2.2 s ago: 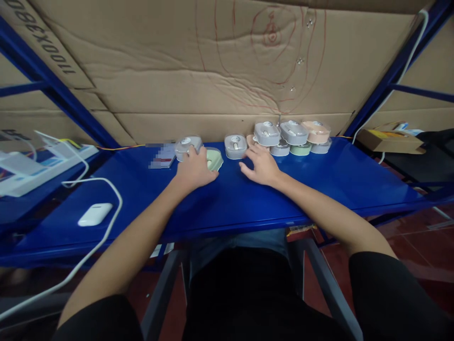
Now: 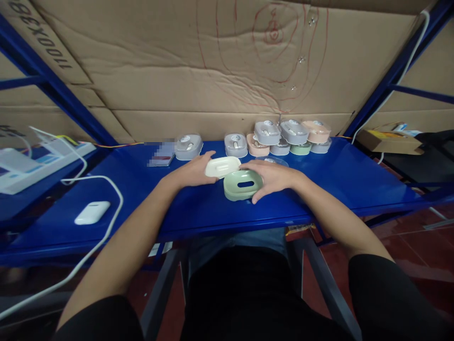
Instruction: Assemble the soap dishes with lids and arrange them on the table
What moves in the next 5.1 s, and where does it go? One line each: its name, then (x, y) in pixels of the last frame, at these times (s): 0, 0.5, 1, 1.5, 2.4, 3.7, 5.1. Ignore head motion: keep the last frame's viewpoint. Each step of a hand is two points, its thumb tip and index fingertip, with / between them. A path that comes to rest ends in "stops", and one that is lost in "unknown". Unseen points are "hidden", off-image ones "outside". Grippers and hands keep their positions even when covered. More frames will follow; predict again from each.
green soap dish tray: (243, 185) (246, 185) (241, 188) (243, 180) (242, 177) (308, 115) (307, 120)
clear lid with sticker: (275, 163) (266, 159) (241, 180) (243, 174) (242, 171) (309, 110) (308, 113)
cream soap dish base: (223, 167) (224, 167) (222, 166) (220, 169) (244, 180) hidden hidden
gray soap dish tray: (236, 147) (236, 147) (236, 147) (236, 147) (236, 147) (236, 147) (235, 172)
clear lid with sticker: (236, 141) (236, 141) (236, 141) (236, 141) (236, 141) (236, 141) (235, 167)
gray soap dish tray: (188, 149) (188, 149) (188, 149) (188, 149) (188, 149) (191, 148) (197, 151)
clear lid with sticker: (188, 142) (188, 142) (188, 142) (188, 142) (188, 142) (191, 141) (197, 145)
left hand: (219, 181)/(217, 152) (220, 181)/(216, 153) (220, 181)/(218, 153) (222, 183)/(221, 154) (242, 191)/(240, 163) (205, 156)/(199, 144) (235, 190)/(233, 154)
right hand: (248, 204)/(235, 170) (264, 173)/(264, 153) (246, 199)/(229, 171) (246, 197)/(232, 163) (243, 193)/(233, 161) (300, 125)/(321, 107) (234, 187)/(233, 160)

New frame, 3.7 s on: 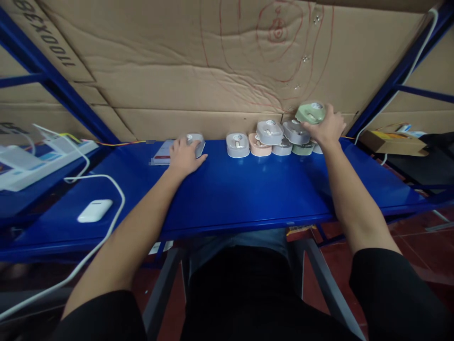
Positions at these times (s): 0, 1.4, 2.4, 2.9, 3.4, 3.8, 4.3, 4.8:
gray soap dish tray: (238, 147) (236, 172) (232, 172) (235, 174) (244, 185) (246, 187) (243, 189) (238, 189)
clear lid with sticker: (238, 141) (236, 167) (260, 165) (273, 164) (273, 164) (262, 163) (241, 179) (238, 182)
cream soap dish base: hidden hidden (230, 174) (234, 186) (224, 165) stops
left hand: (206, 155)/(201, 143) (236, 190)/(234, 154) (226, 190)/(229, 159) (229, 191)/(233, 156) (223, 178)/(218, 151) (223, 177)/(216, 150) (225, 178)/(218, 152) (223, 177)/(219, 153)
right hand: (303, 125)/(323, 107) (235, 187)/(235, 160) (251, 181)/(255, 159) (233, 187)/(232, 162) (249, 202)/(238, 169) (261, 175)/(265, 163) (242, 196)/(233, 168) (240, 201)/(228, 173)

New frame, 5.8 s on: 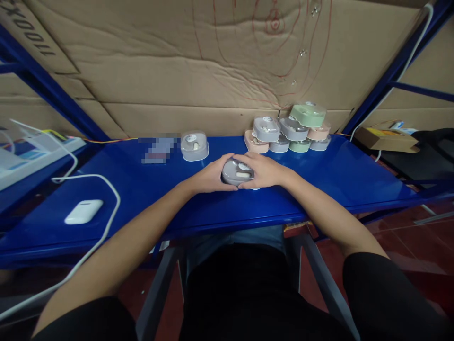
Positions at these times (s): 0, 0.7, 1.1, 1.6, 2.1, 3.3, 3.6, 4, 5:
gray soap dish tray: (238, 174) (237, 175) (239, 174) (268, 151) (277, 109) (282, 117) stops
clear lid with sticker: (238, 169) (238, 169) (239, 168) (269, 144) (278, 104) (282, 110) stops
gray soap dish tray: (194, 148) (194, 148) (194, 148) (194, 148) (194, 148) (214, 156) (231, 170) stops
clear lid with sticker: (194, 141) (194, 141) (194, 141) (194, 141) (194, 141) (214, 150) (231, 166) (237, 158) (272, 161)
left hand: (239, 190)/(237, 156) (236, 189)/(235, 167) (230, 181)/(230, 158) (244, 144)/(251, 138) (261, 144)/(263, 139) (214, 169)/(214, 146) (225, 189)/(230, 153) (229, 186)/(229, 147) (228, 186)/(231, 148)
right hand: (239, 188)/(230, 159) (237, 192)/(236, 167) (245, 188)/(234, 156) (273, 163)/(259, 139) (268, 113)/(283, 101) (234, 167)/(236, 148) (232, 190)/(227, 152) (238, 172)/(237, 147) (230, 188)/(229, 157)

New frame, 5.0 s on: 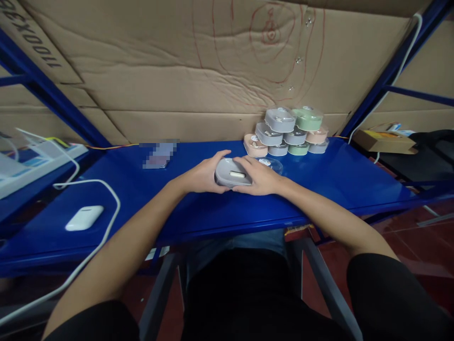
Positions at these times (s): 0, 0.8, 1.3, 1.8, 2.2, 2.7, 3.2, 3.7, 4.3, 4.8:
gray soap dish tray: (233, 173) (243, 188) (243, 188) (238, 188) (237, 191) (241, 173) (237, 175) (234, 179) (236, 180) (266, 140)
clear lid with sticker: (271, 165) (259, 163) (246, 170) (237, 181) (237, 184) (243, 167) (237, 170) (234, 173) (236, 174) (267, 134)
cream soap dish base: (236, 176) (221, 166) (220, 166) (221, 166) (222, 167) (220, 178) (240, 188) (236, 182) hidden hidden
left hand: (228, 190)/(231, 152) (218, 179)/(212, 150) (219, 179)/(215, 151) (217, 180)/(215, 153) (218, 181)/(216, 153) (229, 191)/(232, 157) (233, 188)/(234, 160) (231, 192)/(230, 168) (226, 193)/(231, 170) (225, 176)/(226, 167)
right hand: (230, 192)/(228, 162) (254, 168)/(259, 158) (247, 184)/(241, 156) (237, 201)/(230, 173) (239, 207)/(228, 173) (245, 194)/(234, 153) (237, 190)/(232, 156) (233, 195)/(228, 162) (242, 197)/(229, 163) unknown

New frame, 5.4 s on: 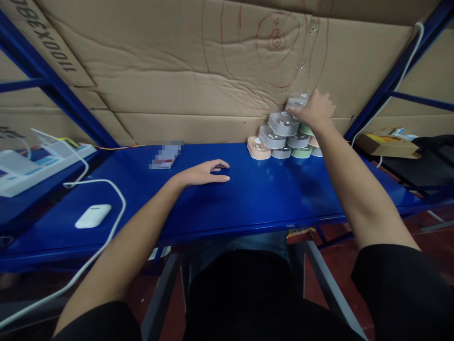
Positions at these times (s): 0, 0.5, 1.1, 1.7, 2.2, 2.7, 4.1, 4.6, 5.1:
green soap dish tray: (306, 128) (306, 128) (302, 126) (271, 125) (246, 127) (241, 125) stops
clear lid with sticker: (312, 118) (312, 118) (304, 120) (273, 118) (248, 120) (242, 118) stops
gray soap dish tray: (283, 126) (283, 126) (273, 126) (240, 126) (214, 127) (209, 126) stops
clear lid with sticker: (283, 118) (283, 118) (273, 119) (240, 119) (214, 119) (209, 118) stops
gray soap dish tray: (298, 107) (303, 110) (291, 110) (258, 109) (232, 110) (227, 109) (246, 175) (245, 178) (232, 178)
clear lid with sticker: (299, 100) (304, 102) (292, 102) (258, 100) (232, 101) (226, 100) (246, 167) (246, 172) (273, 168)
peach soap dish with lid: (258, 149) (258, 149) (249, 148) (219, 151) (200, 154) (193, 153) stops
gray soap dish with lid: (281, 152) (281, 152) (270, 153) (243, 154) (221, 156) (217, 155) stops
green soap dish with lid: (301, 152) (301, 152) (292, 153) (265, 154) (245, 156) (241, 155) stops
gray soap dish with lid: (317, 152) (317, 152) (312, 151) (287, 152) (266, 153) stops
gray soap dish with lid: (272, 137) (272, 137) (262, 138) (232, 139) (208, 140) (204, 142) stops
gray soap dish with lid: (298, 141) (298, 141) (288, 142) (257, 141) (235, 143) (231, 142) stops
peach soap dish with lid: (314, 141) (314, 141) (311, 140) (282, 139) (259, 140) stops
left hand: (230, 180)/(230, 170) (230, 181)/(230, 170) (230, 177)/(230, 166) (216, 162)/(212, 147) (202, 160)/(196, 148) (195, 159)/(193, 149) (239, 179)/(234, 150) (244, 194)/(242, 160) (224, 194)/(229, 167)
right hand: (287, 110)/(311, 97) (355, 114)/(330, 126) (324, 119)/(307, 134) (293, 122)/(277, 131) unknown

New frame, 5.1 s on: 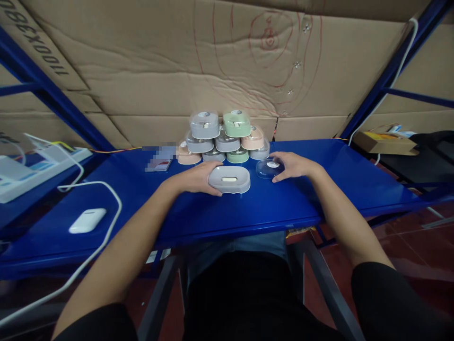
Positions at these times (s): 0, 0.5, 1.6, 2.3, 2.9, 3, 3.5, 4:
gray soap dish tray: (229, 179) (237, 181) (248, 192) (245, 193) (243, 193) (243, 194) (249, 177) (247, 180)
clear lid with sticker: (270, 168) (278, 168) (270, 166) (246, 185) (243, 186) (242, 187) (249, 170) (247, 174)
cream soap dish base: (229, 180) (239, 183) (224, 171) (224, 171) (223, 170) (223, 171) (247, 191) (249, 184)
left hand: (221, 195)/(226, 168) (234, 198)/(238, 165) (221, 185)/(222, 169) (222, 185)/(221, 170) (222, 185)/(221, 171) (221, 185)/(221, 170) (244, 198)/(241, 162) (245, 193)/(243, 164)
right hand: (272, 182)/(266, 159) (238, 200)/(232, 169) (271, 181)/(266, 159) (249, 203)/(238, 172) (245, 205)/(234, 174) (245, 209)/(234, 175) (250, 190)/(245, 155) (249, 197)/(240, 164)

